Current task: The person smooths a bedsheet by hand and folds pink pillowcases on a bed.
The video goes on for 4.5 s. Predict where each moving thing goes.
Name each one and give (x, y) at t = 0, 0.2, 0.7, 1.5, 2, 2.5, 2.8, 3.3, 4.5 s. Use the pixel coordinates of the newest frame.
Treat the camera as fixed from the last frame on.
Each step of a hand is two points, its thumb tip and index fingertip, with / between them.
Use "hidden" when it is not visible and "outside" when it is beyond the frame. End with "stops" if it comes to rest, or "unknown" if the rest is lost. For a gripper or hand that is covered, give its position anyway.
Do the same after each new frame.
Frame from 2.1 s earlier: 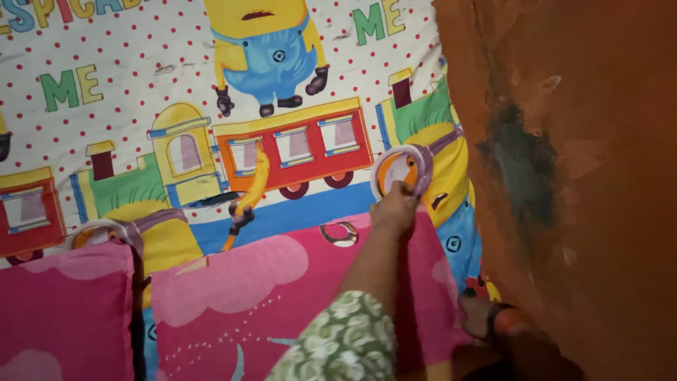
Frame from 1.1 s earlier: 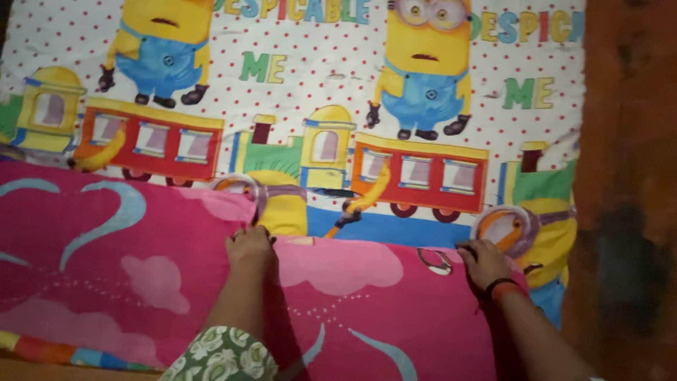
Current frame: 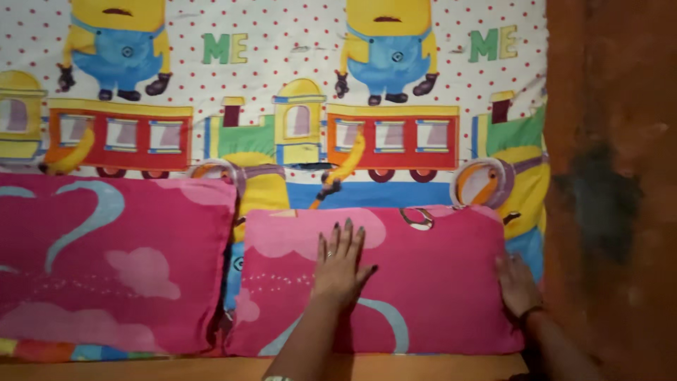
left hand: (374, 265)/(357, 225) (383, 264)/(368, 222) (361, 268)/(348, 227) (320, 273)/(313, 248) (238, 269)/(260, 248) (18, 261)/(79, 221) outside/(2, 230) outside (59, 191)/(72, 193)
right hand: (509, 258)/(511, 260) (517, 268)/(529, 272) (493, 264)/(516, 263) (468, 249)/(476, 241) (514, 353)/(428, 293) (355, 283)/(276, 239) (221, 256)/(164, 224) (162, 200)/(144, 195) (199, 194)/(201, 198)

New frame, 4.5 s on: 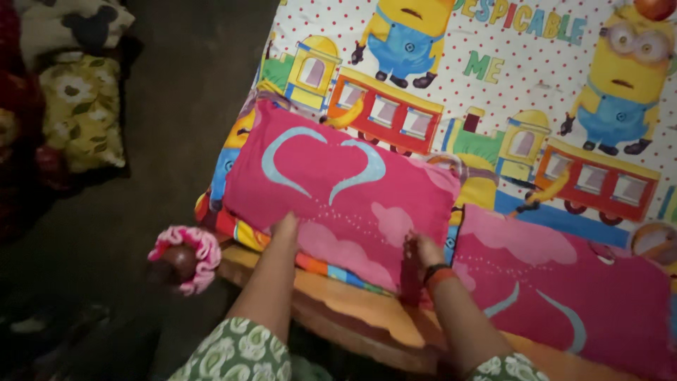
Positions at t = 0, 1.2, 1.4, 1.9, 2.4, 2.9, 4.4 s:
pink pillow with blue heart: (341, 198) (360, 166) (365, 166) (388, 143) (412, 159) (407, 140) (361, 206)
left hand: (293, 207)/(290, 208) (281, 148)/(278, 156) (291, 134)/(283, 143) (282, 88)/(295, 83) (273, 103)/(283, 100) (304, 40)/(309, 43) (247, 174)/(242, 198)
right hand: (415, 232)/(408, 234) (482, 195)/(469, 200) (485, 187)/(472, 194) (503, 183)/(496, 167) (559, 162)/(545, 152) (544, 128)/(531, 124) (503, 239)/(477, 247)

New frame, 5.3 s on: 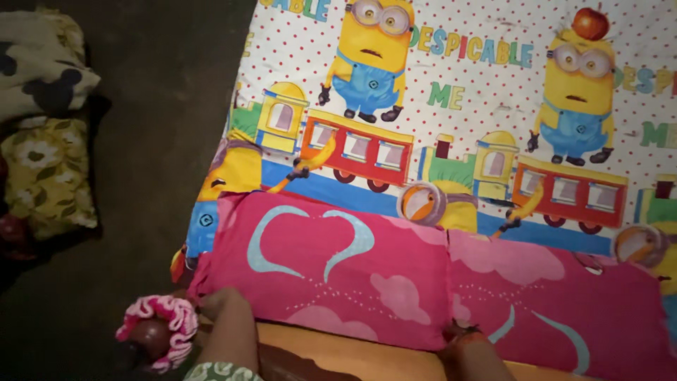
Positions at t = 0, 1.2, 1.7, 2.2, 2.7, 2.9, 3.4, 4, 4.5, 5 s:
pink pillow with blue heart: (330, 270) (334, 273) (312, 246) (307, 247) (315, 250) (321, 252) (324, 251) (328, 244) (354, 258) (354, 258)
left hand: (226, 282)/(202, 309) (311, 271)/(274, 219) (249, 196)/(235, 199) (243, 180)/(243, 180) (243, 184)/(237, 194) (228, 215)/(226, 230) (222, 231)/(234, 241) (226, 250)/(228, 239) (207, 257)/(204, 250) (272, 292)/(255, 230)
right hand: (451, 319)/(446, 320) (417, 226)/(429, 229) (313, 178)/(312, 177) (277, 171)/(283, 177) (275, 168)/(276, 176) (280, 166)/(284, 176) (288, 165)/(292, 166) (312, 226)/(321, 204) (318, 246)/(325, 218) (368, 247)/(378, 225)

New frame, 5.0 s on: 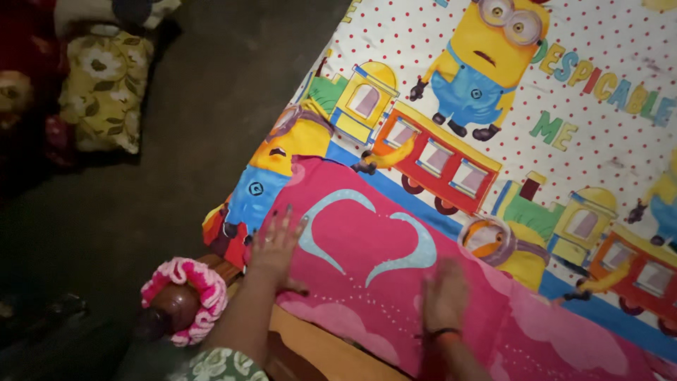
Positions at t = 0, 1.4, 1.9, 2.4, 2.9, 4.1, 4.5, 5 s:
left hand: (302, 288)/(303, 217) (273, 257)/(278, 239) (378, 277)/(371, 232) (334, 285)/(357, 223) (350, 295)/(350, 227) outside unknown
right hand: (413, 273)/(431, 252) (380, 342)/(367, 302) (416, 291)/(423, 265) (458, 283)/(467, 265) (521, 293)/(518, 283) unknown

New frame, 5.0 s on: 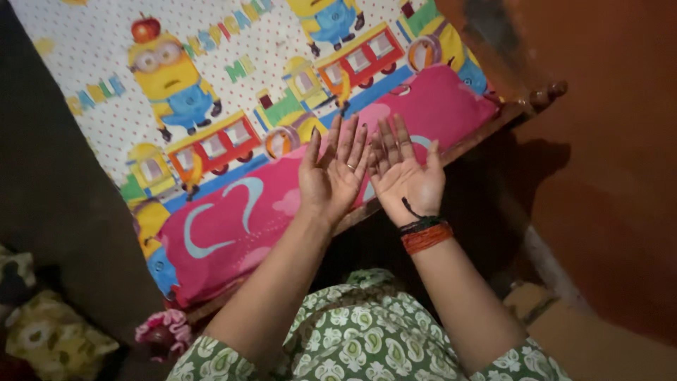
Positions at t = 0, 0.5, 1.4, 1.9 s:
left hand: (313, 131)/(339, 112) (315, 80)/(330, 68) (325, 55)/(336, 34) (354, 59)/(364, 35)
right hand: (438, 137)/(395, 116) (403, 59)/(369, 60) (408, 9)/(370, 18) (447, 16)/(408, 16)

